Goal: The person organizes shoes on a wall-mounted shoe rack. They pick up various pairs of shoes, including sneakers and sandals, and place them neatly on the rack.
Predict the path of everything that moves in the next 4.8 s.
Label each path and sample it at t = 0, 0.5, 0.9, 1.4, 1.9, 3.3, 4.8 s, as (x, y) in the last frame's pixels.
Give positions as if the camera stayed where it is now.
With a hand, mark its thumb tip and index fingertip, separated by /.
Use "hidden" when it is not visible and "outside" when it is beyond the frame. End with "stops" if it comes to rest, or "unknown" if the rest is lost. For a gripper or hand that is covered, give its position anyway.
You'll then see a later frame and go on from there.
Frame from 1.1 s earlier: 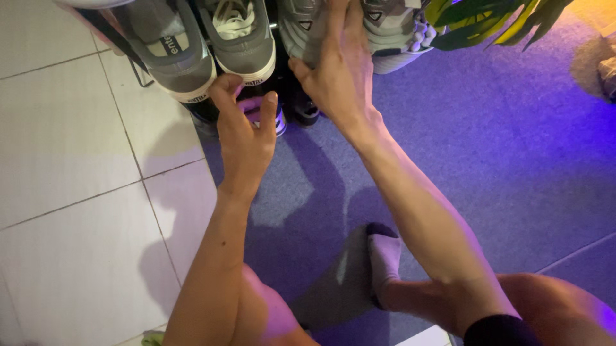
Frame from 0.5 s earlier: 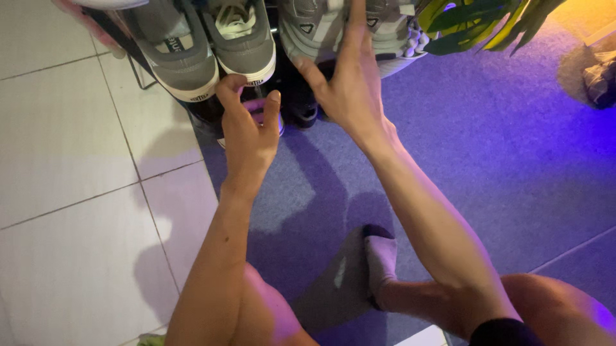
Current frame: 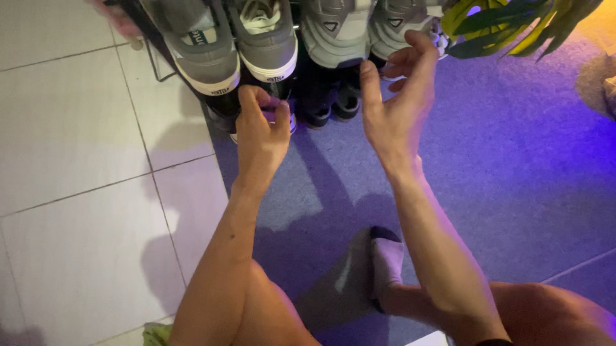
light grey chunky sneaker: (399, 24) (399, 24) (399, 24) (396, 13) (413, 26) (414, 179) (390, 208)
light grey chunky sneaker: (335, 29) (335, 29) (335, 29) (335, 29) (335, 29) (335, 29) (315, 44)
left hand: (285, 101)/(266, 97) (269, 89)/(255, 108) (255, 87)/(240, 109) (269, 91)/(255, 109) (276, 95)/(262, 112) (354, 126)/(335, 140) (303, 135)/(296, 123)
right hand: (365, 65)/(405, 37) (308, 69)/(331, 24) (377, 37)/outside (401, 20)/outside (418, 32)/(448, 7) (413, 213)/(421, 209) (319, 46)/(346, 10)

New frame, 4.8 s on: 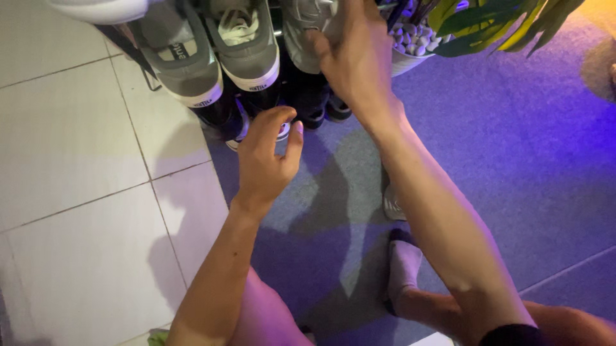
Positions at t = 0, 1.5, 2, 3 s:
light grey chunky sneaker: (310, 31) (322, 27) (313, 25) (320, 23)
right hand: (314, 33)/outside (330, 30)/(351, 4) (319, 22)/outside (338, 106)/(373, 64)

